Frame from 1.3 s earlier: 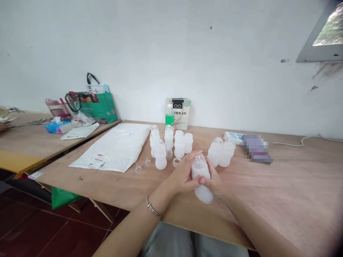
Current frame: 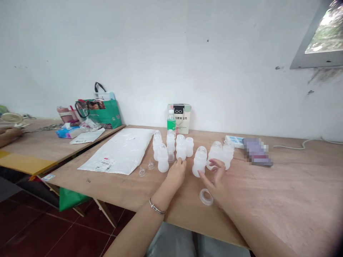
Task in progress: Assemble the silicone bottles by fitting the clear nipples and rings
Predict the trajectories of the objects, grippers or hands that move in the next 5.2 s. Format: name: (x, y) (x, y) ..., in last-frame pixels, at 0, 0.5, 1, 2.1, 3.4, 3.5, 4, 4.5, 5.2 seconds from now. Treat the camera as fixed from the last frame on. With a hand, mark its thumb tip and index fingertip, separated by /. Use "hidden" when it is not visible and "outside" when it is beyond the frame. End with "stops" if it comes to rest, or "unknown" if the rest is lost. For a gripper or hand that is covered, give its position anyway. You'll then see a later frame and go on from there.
translucent screw ring: (177, 165) (177, 165) (180, 173) (193, 159) (189, 160) (189, 160) (190, 164) (188, 164) (192, 169)
clear silicone nipple: (141, 171) (141, 171) (141, 170) (191, 158) (191, 161) (191, 161) (193, 165) (191, 165) (195, 169)
left hand: (183, 168)/(186, 167) (157, 158)/(156, 162) (145, 172)/(145, 171) (190, 155)/(189, 157) (194, 167)/(192, 155) (195, 168)/(192, 155) (197, 173)/(194, 158) (194, 172)/(191, 158) (198, 180)/(198, 164)
right hand: (200, 172)/(210, 161) (197, 183)/(194, 188) (182, 177)/(177, 172) (197, 160)/(195, 152) (197, 165)/(196, 166) (197, 165)/(198, 166) (196, 161)/(197, 172) (198, 166)/(196, 174) (201, 169)/(203, 180)

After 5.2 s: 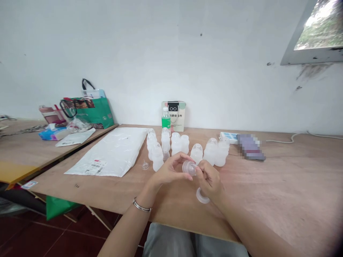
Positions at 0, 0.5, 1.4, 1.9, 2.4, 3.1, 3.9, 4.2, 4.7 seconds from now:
frosted silicone bottle body: (184, 143) (184, 143) (184, 143) (184, 143) (184, 143) (186, 126) (185, 176) (187, 176) (186, 167)
translucent screw ring: (188, 168) (187, 164) (191, 165) (191, 163) (173, 149) (172, 149) (188, 163) (188, 166) (180, 154)
clear silicone nipple: (191, 168) (185, 162) (187, 164) (186, 162) (170, 148) (169, 148) (187, 160) (189, 163) (178, 149)
left hand: (194, 180)/(194, 162) (187, 166)/(187, 159) (186, 167)/(187, 162) (189, 170)/(189, 158) (166, 147)/(167, 144) (166, 147)/(168, 145) (186, 160)/(187, 156) (195, 178)/(196, 160) (185, 162)/(184, 149)
right hand: (197, 167)/(200, 179) (194, 169)/(198, 166) (186, 172)/(191, 160) (186, 170)/(193, 157) (209, 145)/(206, 141) (189, 122)/(189, 123) (179, 173)/(195, 159) (183, 174)/(195, 160) (179, 175)/(184, 165)

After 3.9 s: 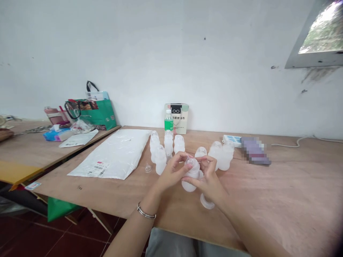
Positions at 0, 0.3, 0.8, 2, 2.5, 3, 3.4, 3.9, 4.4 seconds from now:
frosted silicone bottle body: (189, 180) (192, 180) (190, 171) (192, 180) (188, 181) (194, 198) (189, 188) (193, 182) (192, 179)
translucent screw ring: (192, 167) (193, 170) (184, 158) (189, 161) (181, 164) (187, 173) (185, 170) (197, 167) (195, 168)
clear silicone nipple: (192, 163) (193, 167) (182, 153) (188, 153) (179, 157) (185, 168) (185, 166) (199, 162) (196, 163)
left hand: (191, 164)/(192, 160) (200, 183)/(201, 164) (190, 166)/(189, 153) (175, 153)/(183, 146) (184, 176)/(186, 160) (190, 184)/(201, 178) (192, 180)/(199, 174) (171, 149)/(186, 150) (188, 149)/(183, 151)
right hand: (184, 177)/(200, 162) (188, 178)/(200, 164) (183, 179)/(188, 169) (192, 186)/(185, 173) (184, 185)/(182, 167) (190, 202)/(178, 191) (181, 191)/(180, 178) (183, 188)/(183, 180) (184, 181)/(187, 169)

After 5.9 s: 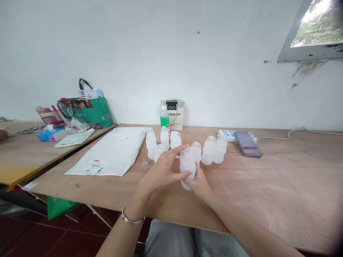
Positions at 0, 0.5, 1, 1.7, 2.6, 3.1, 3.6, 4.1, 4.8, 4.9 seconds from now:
frosted silicone bottle body: (188, 174) (187, 176) (131, 148) (141, 151) stops
translucent screw ring: (187, 161) (186, 164) (127, 141) hidden (139, 144) stops
clear silicone nipple: (186, 153) (186, 157) (125, 137) hidden hidden hidden hidden hidden hidden hidden
clear silicone nipple: (145, 164) (145, 164) (145, 164) (145, 164) (202, 165) (213, 166) (212, 164) (189, 162) (180, 167) (180, 167)
translucent screw ring: (200, 194) (200, 194) (200, 194) (200, 194) (200, 194) (200, 194) (201, 193) (178, 158) (182, 167) (182, 167)
clear dome bottle cap: (186, 153) (186, 158) (125, 137) hidden (139, 141) stops
left hand: (189, 173)/(188, 147) (191, 176)/(186, 150) (137, 144)/(120, 127) (145, 153)/(143, 151) (175, 157)/(181, 156) (173, 158)/(175, 155) (205, 199)/(203, 189) (175, 162)/(174, 159) (178, 171)/(181, 166) (177, 169)/(181, 165)
right hand: (180, 175)/(181, 160) (179, 177)/(179, 163) (178, 173)/(179, 163) (179, 171)/(179, 165) (197, 166)/(196, 160) (214, 166)/(211, 162) (210, 164)/(212, 159) (187, 168)/(187, 157) (183, 168)/(177, 155) (183, 168)/(177, 156)

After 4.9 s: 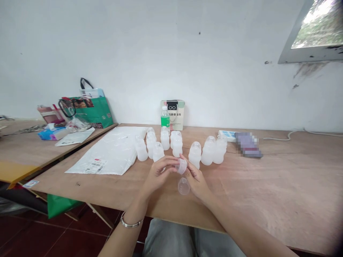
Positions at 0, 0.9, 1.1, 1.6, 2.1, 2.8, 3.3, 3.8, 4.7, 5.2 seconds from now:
frosted silicone bottle body: (175, 134) (175, 134) (175, 134) (175, 134) (175, 134) (175, 134) (175, 134) (174, 136) (180, 148) (177, 167)
clear silicone nipple: (180, 166) (176, 167) (178, 166) (179, 168) (179, 167) (178, 168) (183, 166) (184, 166) (190, 144) (186, 149)
translucent screw ring: (182, 166) (180, 167) (182, 166) (180, 167) (179, 167) (180, 168) (185, 168) (186, 168) (186, 144) (183, 153)
left hand: (176, 168)/(181, 165) (170, 162)/(172, 166) (172, 164)/(172, 166) (175, 171)/(175, 165) (174, 170)/(175, 171) (173, 172)/(176, 169) (170, 129)/(173, 129) (178, 134)/(177, 132) (191, 156)/(188, 141) (189, 163)/(185, 150)
right hand: (182, 167)/(177, 156) (179, 173)/(179, 162) (181, 171)/(182, 161) (184, 170)/(177, 159) (184, 170)/(176, 160) (181, 174)/(181, 163) (184, 170)/(184, 163) (184, 171)/(184, 164) (187, 151)/(193, 139) (184, 157)/(185, 145)

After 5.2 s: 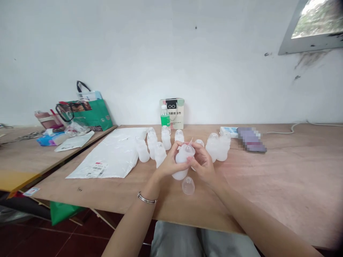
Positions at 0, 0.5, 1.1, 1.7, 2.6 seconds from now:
frosted silicone bottle body: (181, 167) (170, 179) (174, 177) (172, 174) (158, 173)
clear silicone nipple: (189, 148) (184, 153) (186, 153) (185, 154) (171, 149)
translucent screw ring: (187, 152) (181, 159) (183, 158) (182, 158) (168, 155)
clear dome bottle cap: (188, 186) (188, 186) (188, 186) (188, 186) (183, 169)
left hand: (193, 162)/(188, 148) (180, 167)/(187, 171) (184, 171)/(186, 167) (184, 173)/(188, 165) (159, 151)/(177, 163)
right hand: (188, 156)/(188, 144) (187, 163)/(181, 152) (185, 160)/(187, 152) (182, 163)/(178, 150) (183, 170)/(187, 156)

